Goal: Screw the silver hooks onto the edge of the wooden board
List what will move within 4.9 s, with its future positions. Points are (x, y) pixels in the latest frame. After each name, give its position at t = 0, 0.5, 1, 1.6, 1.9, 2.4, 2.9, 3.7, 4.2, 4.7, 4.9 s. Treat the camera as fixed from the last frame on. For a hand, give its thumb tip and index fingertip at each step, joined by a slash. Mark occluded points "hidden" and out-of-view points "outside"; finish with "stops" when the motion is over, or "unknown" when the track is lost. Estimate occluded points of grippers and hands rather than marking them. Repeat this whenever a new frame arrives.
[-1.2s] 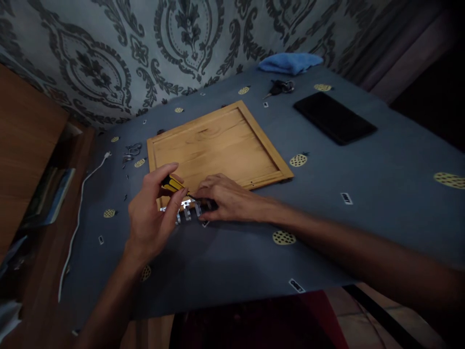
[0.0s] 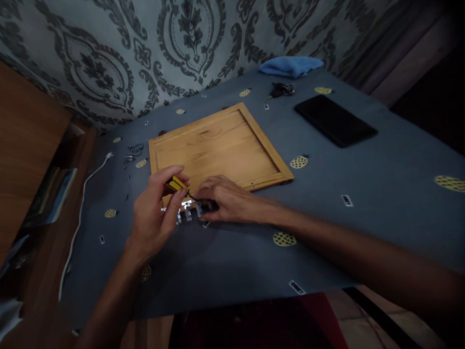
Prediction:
yellow and black screwdriver: (184, 189) (185, 192) (186, 193) (186, 192) (187, 190) (181, 188) (166, 182) (181, 190) (183, 192) (185, 191) (179, 190)
left hand: (181, 190)/(184, 168) (184, 194)/(191, 174) (190, 191)/(191, 174) (185, 191)/(191, 169) (189, 191)/(190, 169) (183, 187)/(182, 168) (174, 173)/(153, 159) (183, 189)/(173, 169) (188, 192)/(180, 172) (187, 194)/(185, 167) (180, 189)/(173, 162)

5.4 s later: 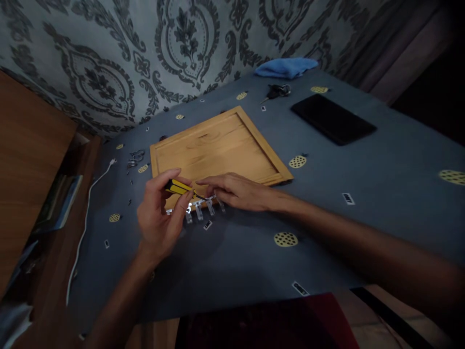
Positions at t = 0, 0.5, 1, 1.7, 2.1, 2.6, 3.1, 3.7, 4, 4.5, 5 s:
yellow and black screwdriver: (187, 190) (191, 190) (195, 190) (195, 190) (196, 190) (193, 191) (196, 191) stops
left hand: (189, 192)/(179, 171) (192, 193)/(184, 173) (194, 195)/(193, 174) (194, 190)/(195, 171) (196, 193)/(199, 175) (190, 193)/(192, 174) (195, 195)/(197, 177) (201, 193)/(203, 177) (198, 195)/(203, 176) (200, 193)/(200, 177) (201, 191)/(199, 176)
right hand: (215, 191)/(193, 183) (218, 194)/(194, 187) (215, 195)/(194, 194) (215, 197)/(196, 197) (215, 195)/(199, 198) (216, 195)/(194, 192) (217, 195)/(196, 196) (218, 195)/(195, 195) (218, 196)/(195, 193) (219, 196)/(197, 198) (218, 195)/(200, 200)

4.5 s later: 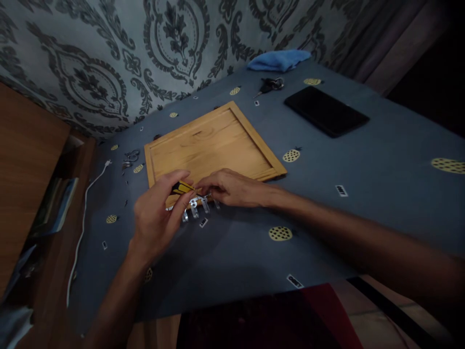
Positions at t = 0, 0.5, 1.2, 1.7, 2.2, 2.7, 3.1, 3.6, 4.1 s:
yellow and black screwdriver: (189, 189) (189, 187) (189, 186) (181, 187) (169, 184) (152, 181) (145, 179) (154, 180) hidden
left hand: (192, 191)/(190, 174) (192, 189)/(189, 173) (192, 186)/(191, 171) (182, 188)/(177, 169) (171, 182)/(160, 166) (154, 177)/(142, 165) (142, 172)/(133, 167) (146, 170)/(144, 174) unknown
right hand: (214, 193)/(192, 196) (212, 193)/(194, 198) (214, 193)/(192, 197) (213, 192)/(190, 194) (211, 179)/(193, 171) (214, 176)/(198, 170) (211, 175)/(200, 170) (210, 176)/(200, 171) (220, 177)/(203, 172)

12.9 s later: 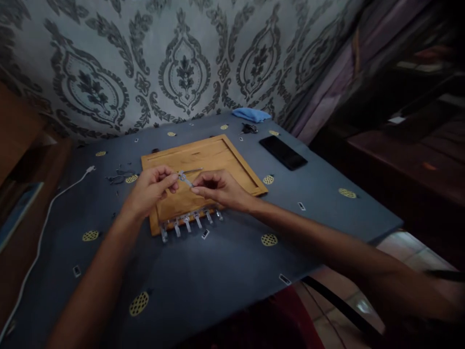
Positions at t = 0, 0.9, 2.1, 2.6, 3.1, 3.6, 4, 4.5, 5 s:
silver metal hook: (185, 179) (240, 199) (242, 195) (243, 192) (182, 178) (105, 193) (99, 203) stops
left hand: (180, 176)/(176, 183) (224, 220)/(222, 207) (225, 218)/(221, 209) (225, 221)/(222, 207) (178, 198)/(186, 189) (108, 194)/(105, 191) (112, 194)/(108, 192) (105, 190)/(107, 189) (108, 190)/(113, 188)
right hand: (189, 191)/(194, 193) (231, 212)/(234, 221) (230, 214)/(234, 221) (233, 210)/(236, 221) (187, 201)/(196, 207) (120, 202)/(121, 196) (125, 177)/(126, 169) unknown

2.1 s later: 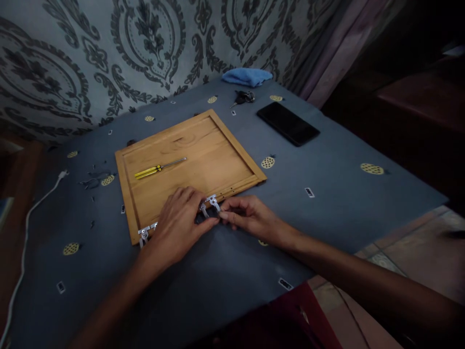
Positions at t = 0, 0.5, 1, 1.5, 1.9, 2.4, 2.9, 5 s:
silver metal hook: (215, 204) (215, 199) (53, 227) (48, 216) (42, 229) stops
silver metal hook: hidden hidden hidden hidden hidden hidden (82, 203) (108, 199)
left hand: (213, 217)/(207, 207) (213, 220)/(208, 204) (151, 203)/(161, 190) (82, 203)/(81, 199) (86, 203)/(85, 199) (72, 201)/(79, 197) (75, 202)/(84, 197) unknown
right hand: (213, 216)/(222, 221) (215, 213)/(224, 221) (152, 212)/(170, 215) (98, 210)/(101, 201) (101, 179)/(102, 170) unknown

